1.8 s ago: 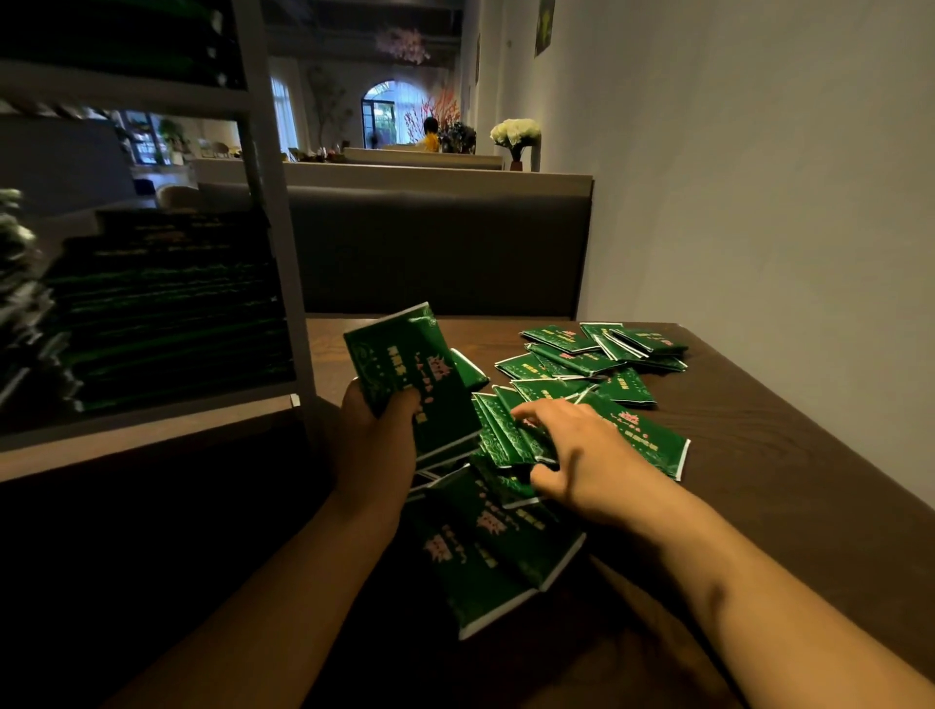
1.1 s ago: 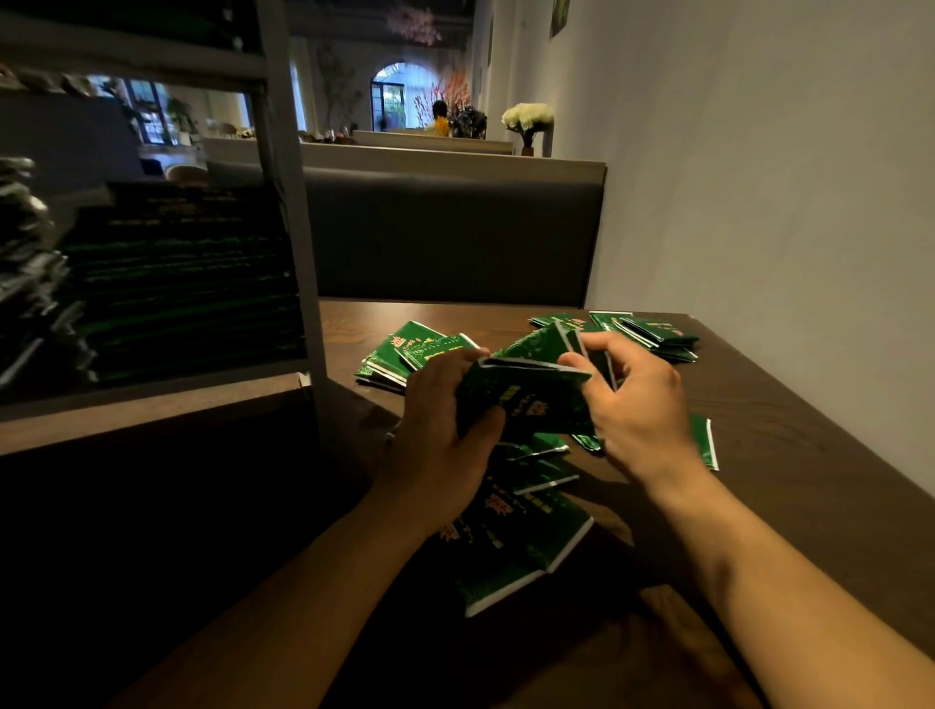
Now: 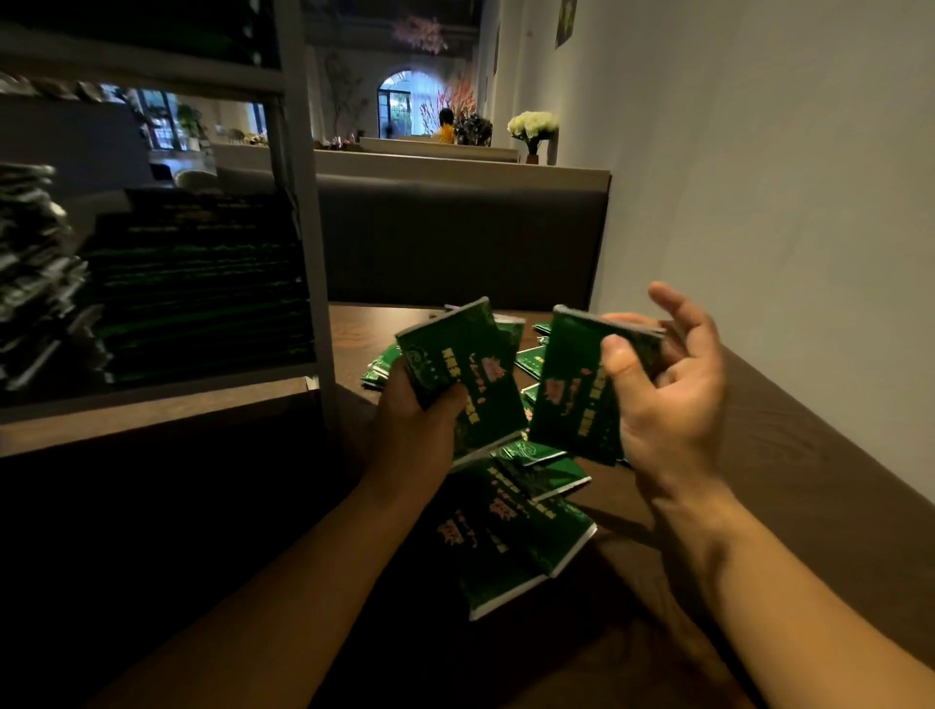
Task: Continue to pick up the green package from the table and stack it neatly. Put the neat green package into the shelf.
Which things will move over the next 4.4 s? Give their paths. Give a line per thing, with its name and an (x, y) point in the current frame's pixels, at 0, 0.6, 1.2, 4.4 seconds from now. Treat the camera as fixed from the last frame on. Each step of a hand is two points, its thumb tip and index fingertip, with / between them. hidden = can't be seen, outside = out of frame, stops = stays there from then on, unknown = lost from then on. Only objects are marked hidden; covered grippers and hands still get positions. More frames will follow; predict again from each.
stack of green packets: (465, 380) (511, 395) (500, 390) outside
left hand: (463, 382)/(449, 347) (506, 414)/(507, 363) (492, 410)/(469, 329) unknown
right hand: (611, 340)/(652, 290) (540, 366)/(585, 300) (500, 433)/(500, 369) outside

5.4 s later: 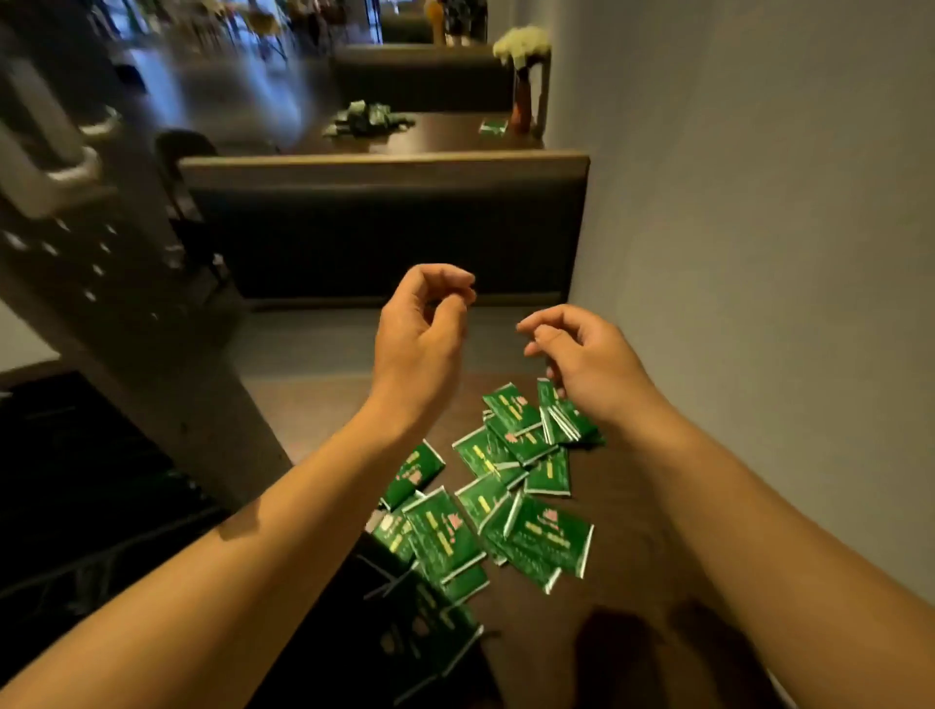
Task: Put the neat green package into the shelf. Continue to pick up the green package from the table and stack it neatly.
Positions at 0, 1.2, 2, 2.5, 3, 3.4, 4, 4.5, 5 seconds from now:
stack of green packets: hidden (533, 548) (517, 521) (500, 535) (491, 564) (497, 545) (512, 533) (499, 468) (391, 131)
left hand: (455, 300)/(473, 281) (500, 539)/(494, 521) (448, 537)/(400, 510) (465, 524)/(478, 521) (446, 534)/(435, 520) (483, 524)/(443, 493) (493, 546)/(496, 508) (492, 468)/(486, 454) (370, 134)/(359, 109)
right hand: (541, 324)/(519, 328) (531, 519)/(548, 504) (511, 501)/(538, 469) (489, 502)/(511, 498) (489, 534)/(503, 524) (503, 525)/(519, 496) (522, 537)/(511, 506) (517, 458)/(515, 431) (416, 124)/(404, 54)

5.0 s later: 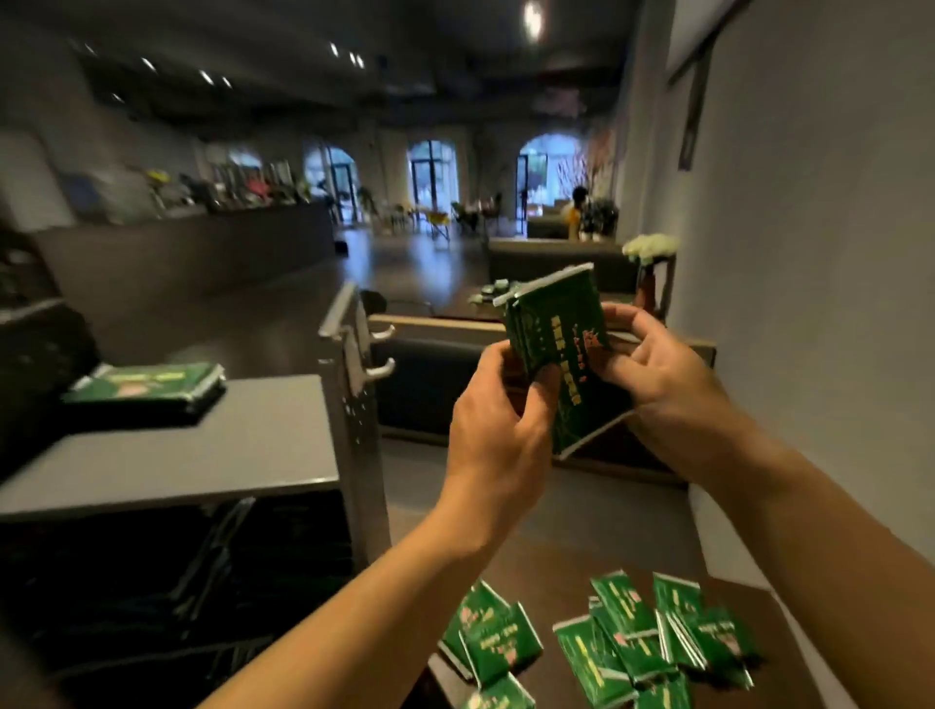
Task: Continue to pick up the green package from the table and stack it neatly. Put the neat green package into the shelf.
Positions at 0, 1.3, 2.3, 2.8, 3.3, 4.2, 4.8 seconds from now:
stack of green packets: (565, 355) (279, 374) (255, 359) hidden hidden hidden hidden
fanned bunch of green packets: (711, 640) (711, 640) (711, 640) (709, 620) (708, 601) (680, 669) (644, 708)
loose pile of green packets: (621, 643) (621, 643) (621, 643) (621, 643) (620, 619) outside outside
left hand: (555, 361)/(549, 343) (230, 385)/(249, 383) (514, 297)/(522, 273) (623, 544)/(631, 536) (535, 615)/(522, 579) (555, 707)/(540, 676) (498, 645)/(479, 652)
right hand: (583, 352)/(580, 309) (312, 350)/(289, 368) (561, 317)/(537, 314) (683, 592)/(665, 583) (621, 607)/(641, 577) outside/(608, 676) (570, 707)/(605, 670)

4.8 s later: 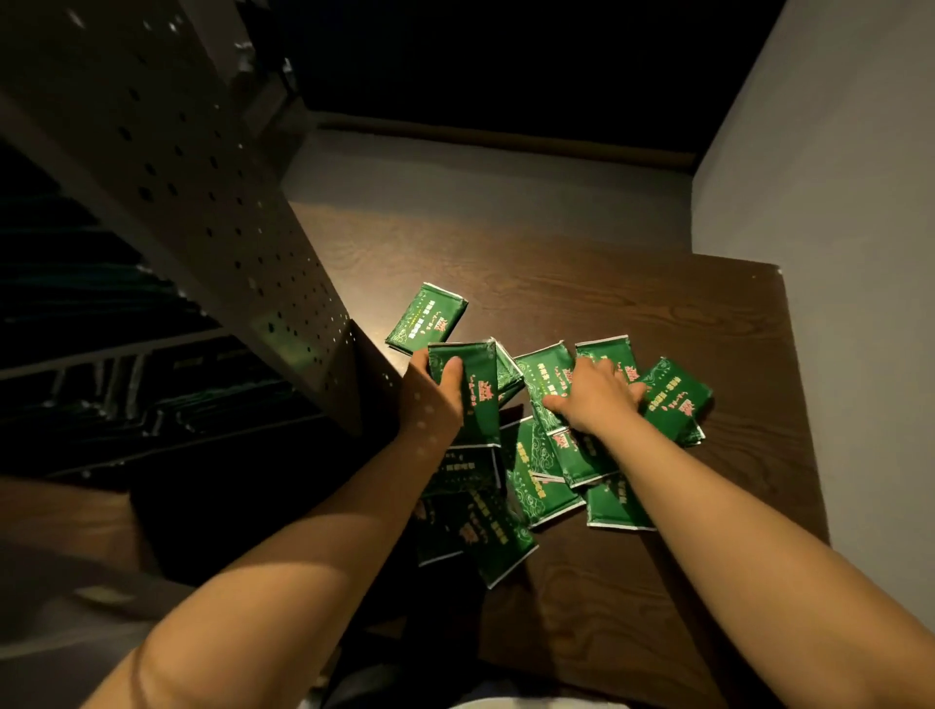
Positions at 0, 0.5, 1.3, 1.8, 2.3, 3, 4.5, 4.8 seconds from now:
stack of green packets: (549, 386) (531, 382) (535, 441) (520, 432) (523, 429) (593, 259) hidden hidden
left hand: (462, 350)/(442, 357) (434, 381)/(435, 378) (458, 472)/(438, 417) (478, 418)/(479, 414) (508, 451)/(468, 404) (589, 273)/(588, 244) unknown
right hand: (541, 396)/(581, 362) (528, 372)/(523, 373) (526, 439)/(527, 427) (515, 414)/(543, 402) (522, 444)/(526, 418) (614, 272)/(652, 221) outside unknown

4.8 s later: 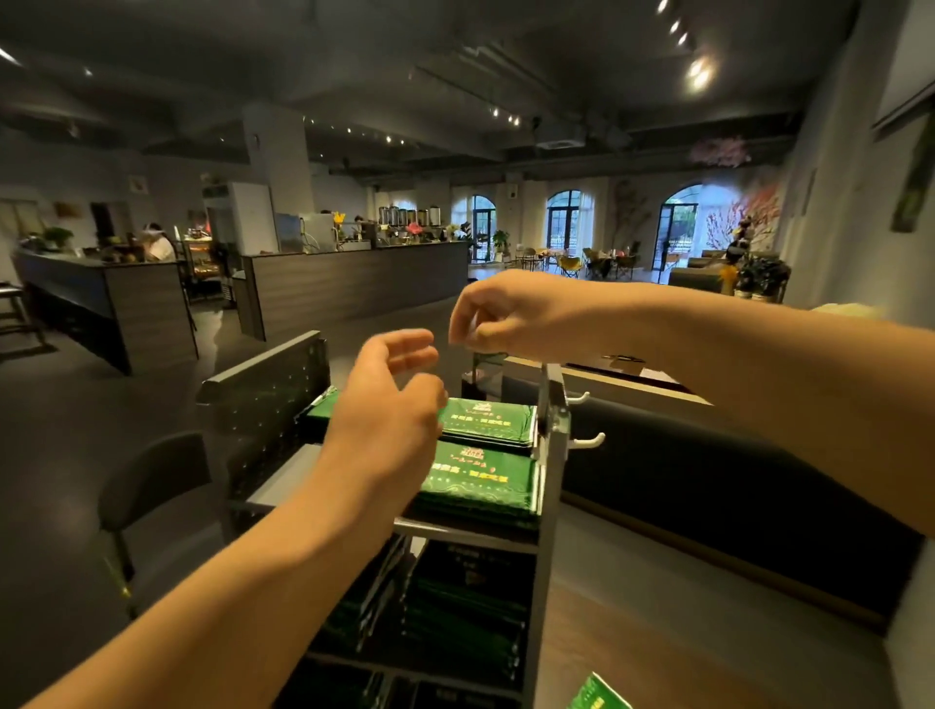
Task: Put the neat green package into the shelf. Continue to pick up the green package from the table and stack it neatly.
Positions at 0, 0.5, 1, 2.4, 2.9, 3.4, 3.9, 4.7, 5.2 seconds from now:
stack of green packets: hidden hidden hidden outside outside outside outside (782, 594) (494, 261)
left hand: (442, 374)/(441, 329) (784, 489)/(832, 464) outside outside outside outside outside (764, 641)/(752, 555) (531, 269)/(498, 245)
right hand: (462, 336)/(449, 343) (810, 479)/(790, 476) outside outside outside outside outside (796, 638)/(808, 554) (524, 258)/(515, 202)

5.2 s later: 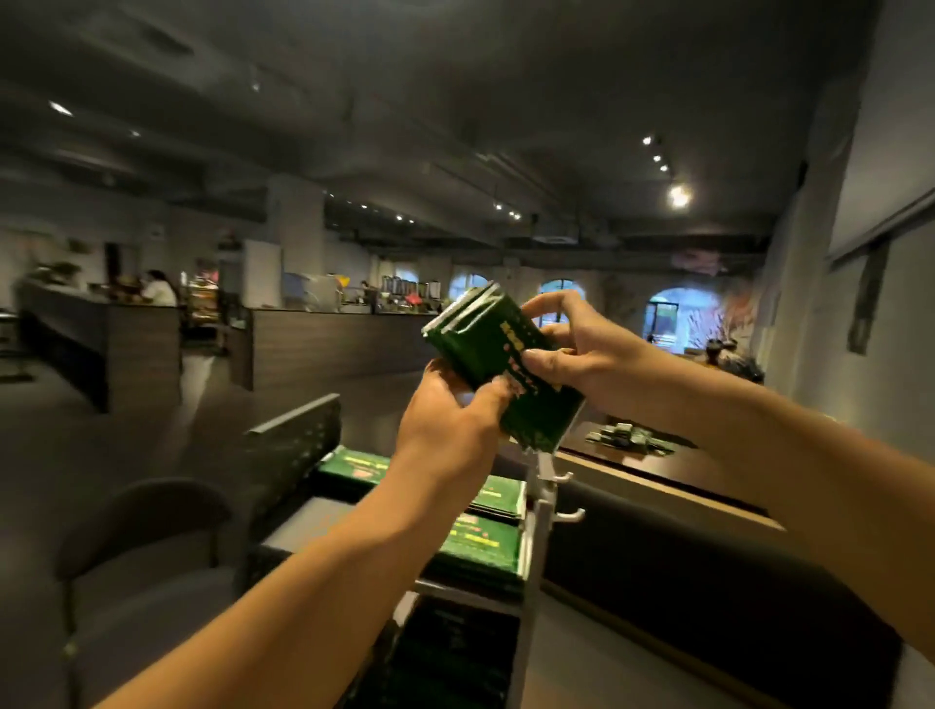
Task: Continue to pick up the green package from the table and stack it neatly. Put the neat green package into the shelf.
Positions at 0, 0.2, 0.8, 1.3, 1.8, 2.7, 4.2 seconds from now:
stack of green packets: (504, 365) (386, 410) (324, 506) (352, 515) (352, 515) hidden hidden
left hand: (530, 374)/(506, 350) (393, 430)/(397, 414) (308, 506)/(304, 504) (338, 417)/(344, 382) (701, 557)/(712, 535) outside outside
right hand: (523, 360)/(520, 320) (404, 400)/(394, 377) (348, 493)/(337, 485) (380, 420)/(357, 417) (730, 551)/(721, 543) outside outside

